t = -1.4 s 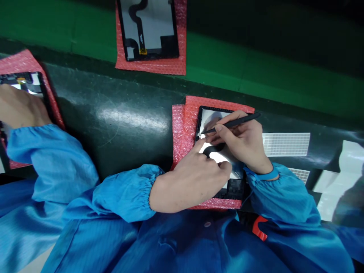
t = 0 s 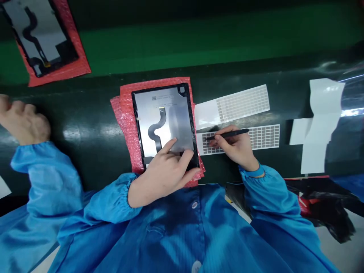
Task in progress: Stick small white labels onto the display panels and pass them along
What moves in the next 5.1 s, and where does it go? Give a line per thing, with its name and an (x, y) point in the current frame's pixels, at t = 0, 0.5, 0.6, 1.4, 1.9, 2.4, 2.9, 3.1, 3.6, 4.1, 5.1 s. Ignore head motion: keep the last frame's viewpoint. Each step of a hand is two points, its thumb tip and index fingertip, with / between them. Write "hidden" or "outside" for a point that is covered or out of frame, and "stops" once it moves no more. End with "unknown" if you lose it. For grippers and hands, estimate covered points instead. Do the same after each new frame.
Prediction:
black tweezers: (229, 134) (228, 128) (227, 128) (232, 126) (218, 102) (218, 101) (218, 100) (218, 100) (220, 101) (246, 93) (253, 93)
display panel on red bubble wrap: (165, 129) (165, 129) (165, 129) (165, 129) (165, 129) (165, 129) (165, 129) (165, 129) (165, 129) (169, 132) outside
left hand: (199, 169)/(190, 158) (198, 166)/(187, 161) (198, 166)/(187, 161) (199, 166)/(186, 161) (197, 150)/(190, 129) (195, 145)/(190, 123) (196, 145)/(190, 122) (196, 145)/(190, 119) (197, 144)/(191, 118) (134, 136)/(133, 141) outside
right hand: (213, 137)/(217, 135) (213, 131)/(216, 129) (213, 130)/(216, 130) (217, 128)/(220, 129) (204, 105)/(207, 105) (204, 102)/(207, 103) (204, 103)/(206, 104) (204, 104)/(206, 105) (207, 100)/(209, 103) (232, 91)/(236, 90) (241, 89)/(239, 96)

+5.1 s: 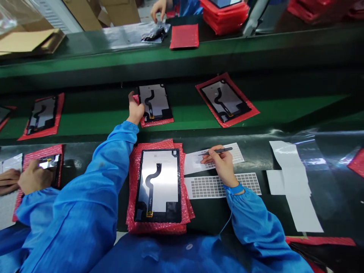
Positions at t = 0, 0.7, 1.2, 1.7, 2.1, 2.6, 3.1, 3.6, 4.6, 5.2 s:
black tweezers: (217, 151) (219, 153) (228, 150) (222, 150) (218, 147) (216, 146) (218, 145) (193, 159) (146, 161) (144, 161)
display panel on red bubble wrap: (155, 103) (73, 123) stops
display panel on red bubble wrap: (226, 100) (218, 101) (185, 110) (168, 140) (148, 178) (153, 183) (153, 180) stops
left hand: (154, 99)/(149, 92) (207, 101)/(203, 103) (178, 96)/(177, 97) unknown
right hand: (208, 148)/(210, 151) (211, 149)/(212, 151) (218, 148)/(221, 149) (212, 150)/(216, 147) (206, 148)/(211, 146) (206, 147)/(210, 146) (208, 144)/(212, 145) (184, 157)/(189, 158) (138, 163)/(140, 161) (137, 162)/(140, 161)

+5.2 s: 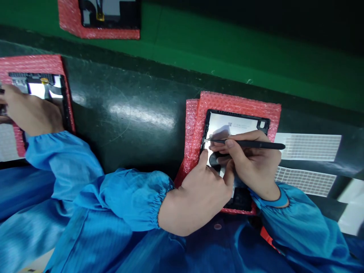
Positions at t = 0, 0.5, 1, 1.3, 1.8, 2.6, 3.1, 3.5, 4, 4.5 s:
black tweezers: (247, 143) (246, 143) (250, 142) (347, 164) (297, 179) (295, 176) (309, 177) (319, 165) (310, 162) (306, 161)
left hand: (218, 178)/(224, 163) (216, 178)/(219, 167) (223, 190)/(224, 165) (227, 192)/(228, 166) (243, 192)/(235, 169) (259, 196)/(252, 186) (259, 193)/(253, 179) (258, 189)/(257, 167) (258, 187)/(258, 164) (258, 187)/(260, 163)
right hand: (225, 139)/(230, 139) (224, 141)/(229, 139) (229, 141)/(232, 138) (313, 149)/(319, 150) (280, 177)/(282, 174) (278, 173)/(280, 170) (294, 174)/(290, 172) (304, 162)/(296, 159) (294, 160)/(288, 157) (290, 159)/(286, 156)

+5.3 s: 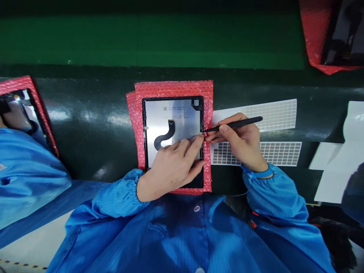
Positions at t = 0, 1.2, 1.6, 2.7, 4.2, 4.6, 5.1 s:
black tweezers: (234, 125) (272, 114) (277, 115) (303, 121) (275, 107) (275, 104) (274, 103)
display panel on red bubble wrap: (173, 142) (165, 138) (163, 72) (22, 22) stops
display panel on red bubble wrap: (345, 33) (345, 33) (345, 33) outside (185, 162) (181, 153) (177, 159)
left hand: (203, 160)/(202, 135) (123, 134)/(130, 136) (131, 41)/(122, 44) outside (155, 129)/(155, 123) (160, 109)/(158, 108) (148, 113)/(148, 104)
right hand: (221, 125)/(222, 124) (261, 108)/(259, 109) (271, 108)/(262, 112) (299, 112)/(280, 115) (255, 107)/(262, 104) (254, 104)/(260, 105) (265, 99)/(266, 103)

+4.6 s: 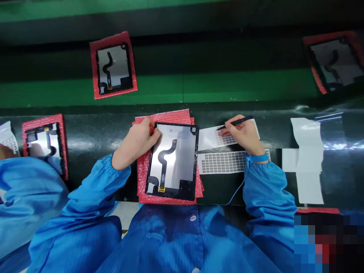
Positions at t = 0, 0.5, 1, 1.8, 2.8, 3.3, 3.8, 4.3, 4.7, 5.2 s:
black tweezers: (235, 123) (236, 122) (198, 128) (160, 140) (160, 139) (167, 135) (226, 157) (222, 157) (223, 156) (215, 142)
display panel on red bubble wrap: (172, 161) (169, 164) (165, 161) (161, 156) (161, 156) (168, 157) (169, 161) stops
left hand: (156, 131)/(155, 130) (148, 133)/(147, 127) (139, 130)/(135, 128) (145, 149)/(146, 151) (148, 146)/(144, 152) (150, 147)/(145, 152) (150, 147)/(148, 150) (150, 147)/(145, 154) (151, 147)/(142, 144) (192, 174)/(191, 159)
right hand: (223, 124)/(227, 124) (229, 120)/(231, 122) (187, 126)/(190, 128) (151, 141)/(155, 141) (151, 142)/(153, 141) (157, 134)/(161, 136) (212, 157)/(217, 156) (210, 159)/(213, 157) (212, 158)/(214, 157) (204, 143)/(207, 142)

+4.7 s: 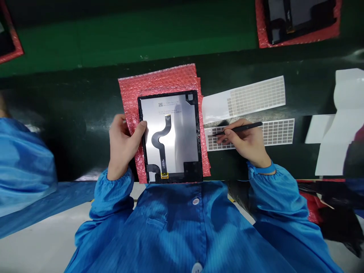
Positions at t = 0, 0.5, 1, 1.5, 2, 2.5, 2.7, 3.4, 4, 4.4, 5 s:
black tweezers: (239, 129) (234, 108) (229, 114) (230, 113) (229, 113) (236, 109) (245, 105) (254, 99) (257, 99) (261, 100) (275, 95)
display panel on red bubble wrap: (170, 137) (172, 138) (172, 138) (172, 138) (172, 138) (172, 138) (172, 138) (162, 135) outside outside outside
display panel on red bubble wrap: (300, 18) (300, 18) (300, 18) (300, 18) (300, 18) (300, 18) (300, 18) (300, 18) (300, 18) outside hidden
left hand: (146, 122)/(135, 119) (199, 152)/(198, 135) (199, 152)/(197, 132) (200, 152)/(198, 132) (200, 152)/(198, 130) (201, 152)/(200, 129) (179, 144)/(175, 129) (135, 129)/(119, 117) outside (163, 17)/(156, 20) (109, 43)/(77, 28)
right hand: (224, 131)/(227, 130) (218, 111)/(220, 111) (213, 117)/(216, 116) (214, 116)/(216, 116) (213, 117)/(215, 115) (219, 110)/(221, 112) (231, 102)/(233, 105) (240, 95)/(242, 98) (244, 94)/(243, 100) (249, 94)/(246, 99) (255, 90)/(257, 90)

